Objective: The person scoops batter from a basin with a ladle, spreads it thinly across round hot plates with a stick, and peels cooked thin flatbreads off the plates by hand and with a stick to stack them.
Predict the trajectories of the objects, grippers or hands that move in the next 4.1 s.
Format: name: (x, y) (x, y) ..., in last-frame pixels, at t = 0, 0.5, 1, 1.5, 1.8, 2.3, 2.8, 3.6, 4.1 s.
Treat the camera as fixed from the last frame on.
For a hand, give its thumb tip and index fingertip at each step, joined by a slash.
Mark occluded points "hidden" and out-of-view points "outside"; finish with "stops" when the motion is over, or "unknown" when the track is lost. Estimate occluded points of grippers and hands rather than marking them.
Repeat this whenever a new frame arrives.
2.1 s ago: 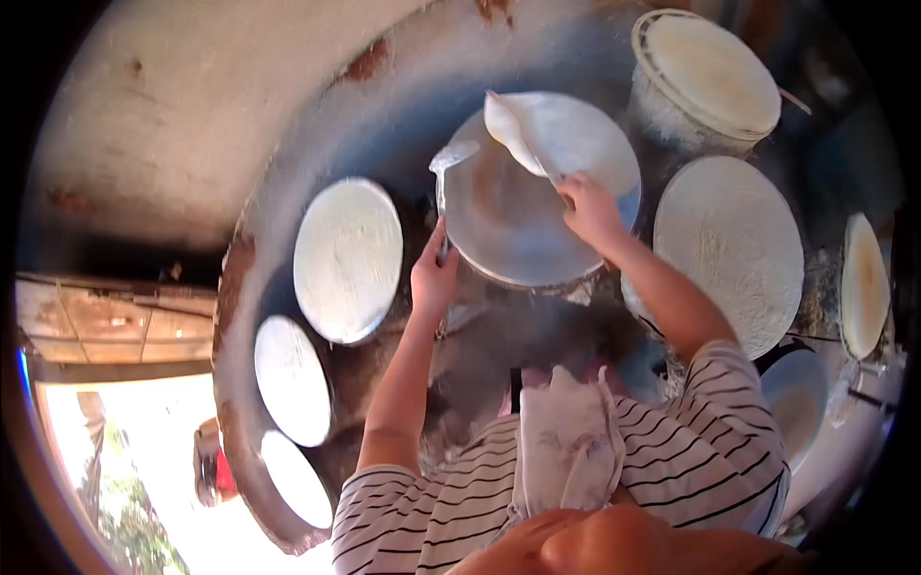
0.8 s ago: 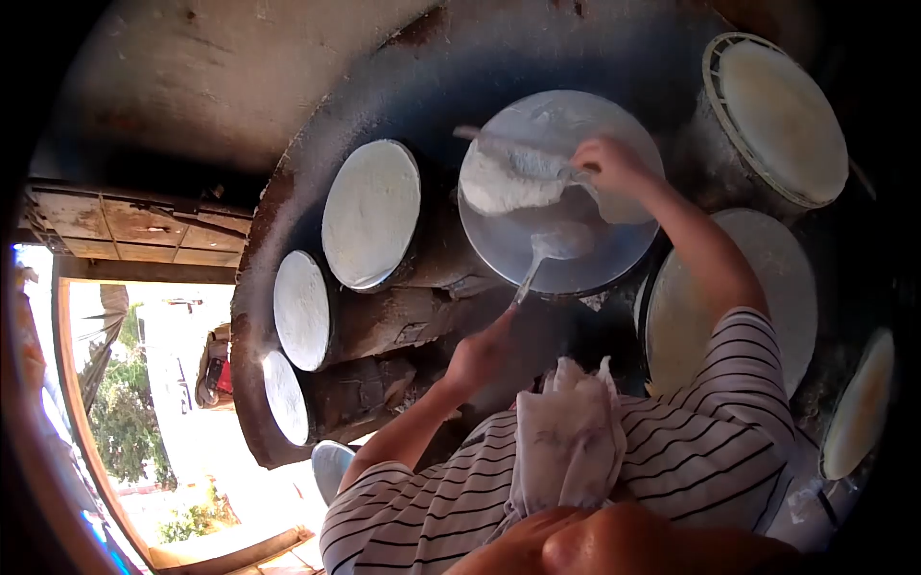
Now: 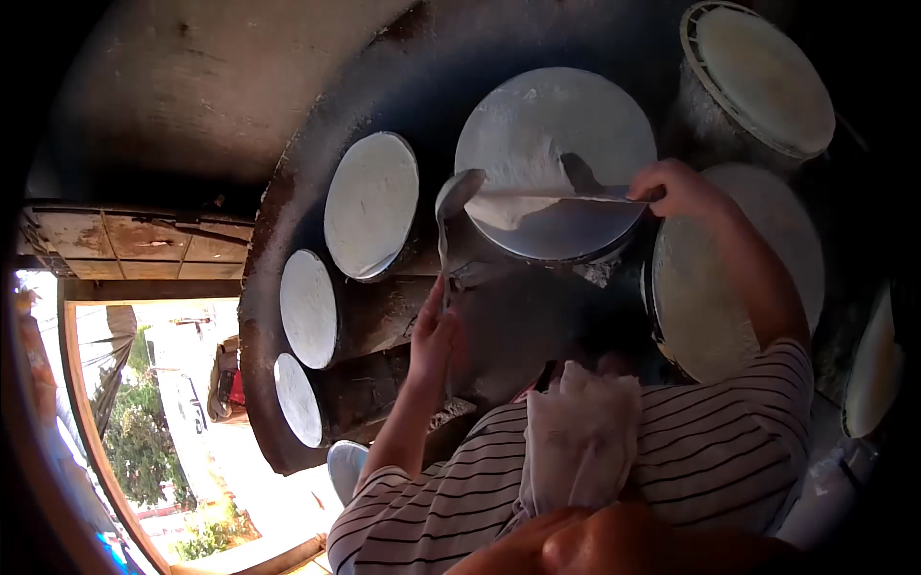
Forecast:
metal ladle: (443, 252) (319, 256) (300, 296) (338, 268) (414, 234) (553, 168) (514, 185) outside outside
long wooden spreading stick: (561, 196) (482, 234) (519, 269) (575, 242) (567, 276) (627, 229) (622, 255) (632, 401) (694, 554)
left hand: (453, 310)/(441, 276) (342, 319)/(335, 276) (335, 352)/(311, 306) (367, 331)/(348, 285) (434, 301)/(420, 244) (540, 237)/(540, 189) (512, 186)/(507, 201) (533, 562)/(499, 566) (697, 572)/(684, 573)
right hand: (640, 194)/(620, 180) (501, 267)/(507, 250) (513, 293)/(520, 284) (581, 290)/(586, 273) (591, 316)/(584, 313) (623, 277)/(632, 254) (610, 311)/(616, 297) (605, 459)/(619, 448) (648, 552)/(662, 553)

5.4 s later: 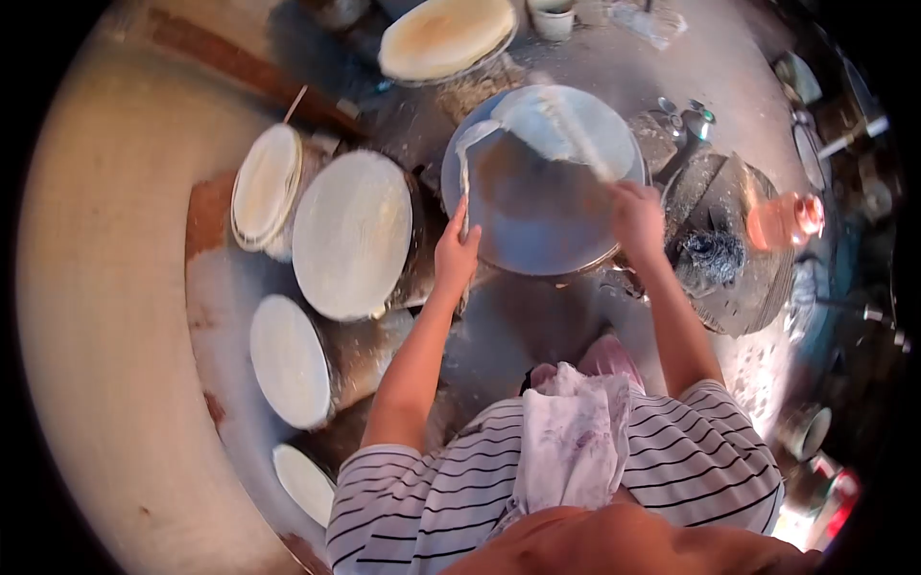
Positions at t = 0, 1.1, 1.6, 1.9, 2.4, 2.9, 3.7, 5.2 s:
metal ladle: (465, 184) (554, 256) (565, 279) (510, 292) (463, 310) (347, 421) (448, 351) (576, 223)
long wooden spreading stick: (587, 151) (549, 129) (531, 173) (558, 177) (632, 218) (531, 306) (634, 215) (659, 213)
left hand: (476, 228)/(461, 198) (589, 314)/(558, 289) (593, 339)/(566, 311) (555, 329)/(516, 312) (508, 372)/(470, 336) (409, 459)/(358, 427) (511, 408)/(457, 370) (574, 222)/(575, 242)
right hand: (621, 204)/(610, 186) (602, 135)/(584, 131) (599, 145)/(580, 146) (621, 161)/(602, 158) (697, 254)/(686, 245) (539, 348)/(544, 329) (656, 251)/(648, 233) (674, 234)/(665, 219)

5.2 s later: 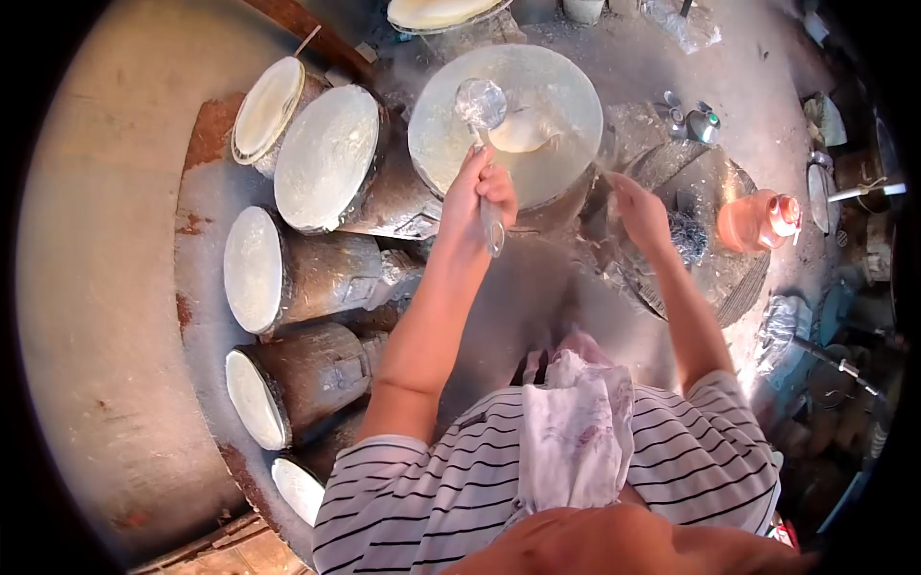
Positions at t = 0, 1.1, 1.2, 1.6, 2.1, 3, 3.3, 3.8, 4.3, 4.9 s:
metal ladle: (484, 147) (275, 436) (317, 558) (506, 560) (470, 541) hidden hidden hidden hidden hidden
long wooden spreading stick: (602, 170) (469, 279) (459, 287) (359, 490) (265, 494) (259, 538) (199, 444) (205, 373) (199, 349) (166, 284)
thin round flatbread: (298, 489) (298, 489) (298, 489) (298, 489) (298, 489) (246, 533) (225, 491) (246, 402) (214, 401) (182, 362)
thin round flatbread: (255, 398) (255, 398) (255, 398) (255, 398) (255, 398) (255, 398) (255, 398) (250, 399) (246, 401) (182, 364)
left hand: (483, 146)/(481, 164) (304, 466)/(340, 486) (343, 566)/(377, 571) (504, 561)/(500, 563) (464, 552)/(476, 543) (314, 557)/(315, 554) (246, 528)/(249, 525) (245, 424)/(249, 426) (222, 429)/(223, 431) (150, 400)/(151, 400)
right hand: (615, 193)/(608, 177) (606, 203)/(583, 187) (554, 276)/(529, 265) (383, 466)/(374, 460) (275, 472)/(270, 468) (255, 505)/(249, 504) (215, 451)/(212, 445) (224, 362)/(222, 356) (212, 355)/(209, 350) (186, 310)/(188, 299)

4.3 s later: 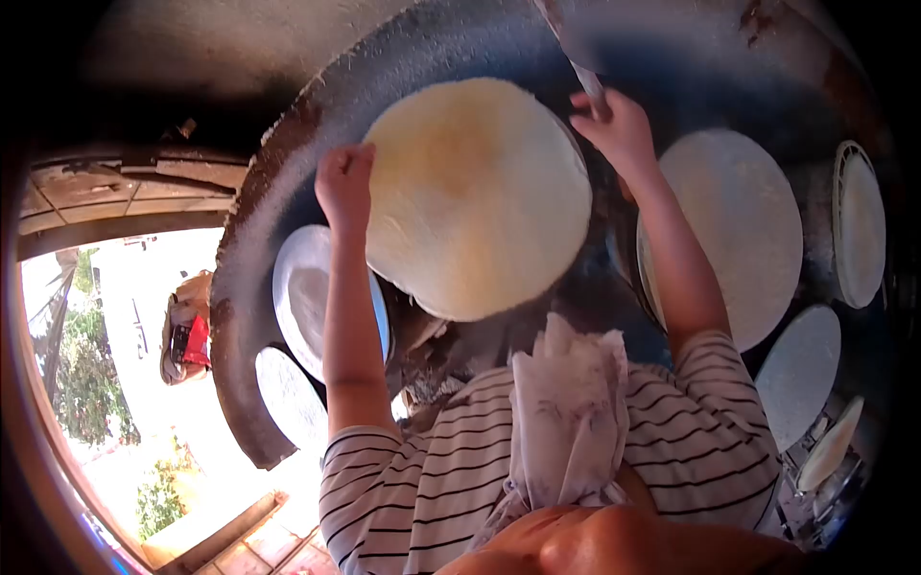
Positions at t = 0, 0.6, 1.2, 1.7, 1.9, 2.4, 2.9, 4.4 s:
metal ladle: hidden hidden hidden hidden hidden (399, 498) (417, 487) outside
long wooden spreading stick: (578, 65) (851, 374) hidden (889, 324) (880, 329) (495, 407) (372, 477) (302, 565)
thin round flatbread: (475, 198) (696, 410) (895, 260) (871, 245) stops
thin round flatbread: (475, 208) (715, 463) (890, 257) hidden hidden hidden hidden hidden
left hand: (367, 153)/(363, 158) (609, 562)/(601, 543) (877, 266)/(883, 273) (850, 295)/(862, 291) (727, 392)/(741, 369) (390, 474)/(375, 472) (425, 486)/(420, 486) outside
right hand: (577, 120)/(584, 103) (783, 419)/(791, 416) (892, 329)/(891, 326) (874, 333)/(873, 328) (844, 357)/(842, 354) (557, 446)/(552, 452) (384, 470)/(386, 465) (328, 567)/(323, 565)

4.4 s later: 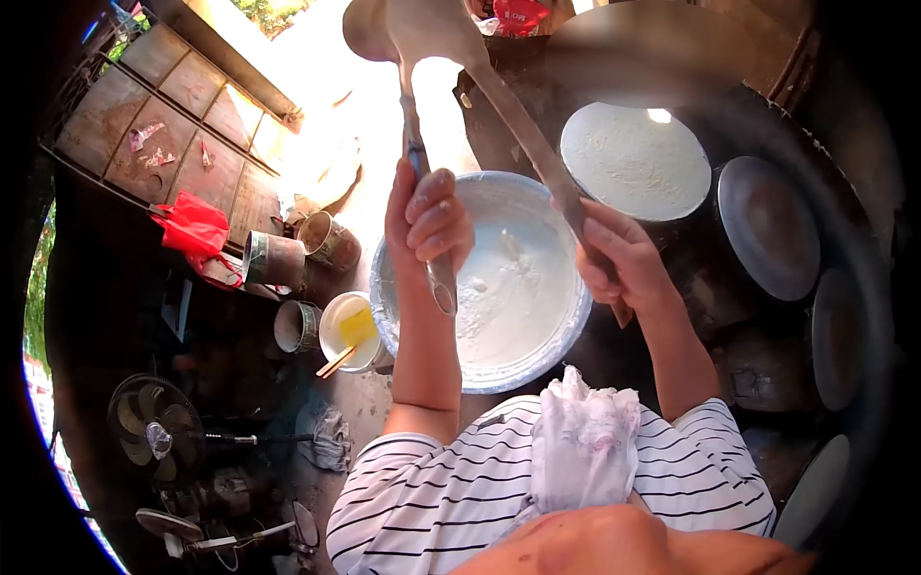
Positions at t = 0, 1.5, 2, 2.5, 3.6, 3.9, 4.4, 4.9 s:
metal ladle: (412, 126) (864, 384) (865, 332) (861, 303) (843, 319) (841, 348) (836, 372) (828, 369)
long wooden spreading stick: (535, 144) (830, 419) (860, 398) (858, 367) (868, 349) (859, 344) (866, 325) (849, 349)
left hand: (403, 160)/(410, 204) (860, 380)/(861, 384) (856, 339)/(862, 328) (848, 309)/(855, 301) (826, 348)/(833, 326) (825, 376)/(833, 354) (819, 402)/(827, 381) (813, 409)/(820, 382)
right hand: (589, 223)/(560, 204) (811, 424)/(817, 424) (832, 418)/(843, 411) (836, 389)/(843, 381) (856, 389)/(860, 378) (850, 391)/(853, 378) (859, 367)/(862, 354) (855, 390)/(855, 373)

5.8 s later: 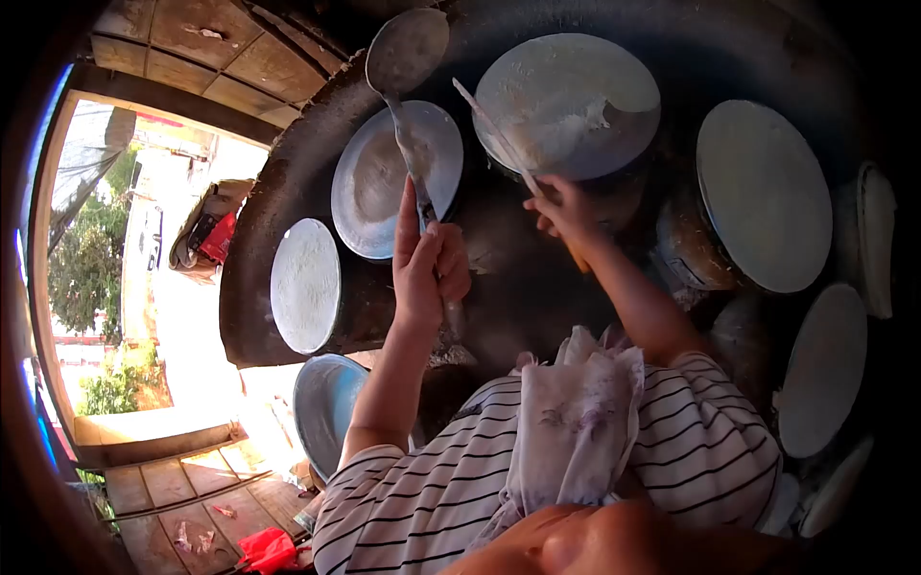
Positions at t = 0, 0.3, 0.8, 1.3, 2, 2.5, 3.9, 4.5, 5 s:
metal ladle: (410, 151) (332, 207) (339, 210) (501, 120) (564, 93) (559, 155) (360, 152) (326, 186) (320, 216)
long wooden spreading stick: (518, 165) (520, 202) (579, 215) (638, 171) (648, 151) (572, 144) (422, 156) (421, 139) (368, 154)
left hand: (432, 229)/(411, 184) (360, 266)/(343, 218) (370, 270)/(353, 226) (511, 189)/(489, 142) (560, 97)/(554, 111) (555, 152)/(547, 172) (370, 180)/(366, 160) (341, 216)/(331, 198) (347, 243)/(326, 228)
right hand: (536, 201)/(535, 185) (513, 231)/(526, 218) (582, 262)/(588, 247) (656, 217)/(653, 204) (673, 185)/(667, 171) (618, 208)/(619, 185) (447, 213)/(439, 194) (460, 175)/(450, 162) (424, 145)/(407, 145)

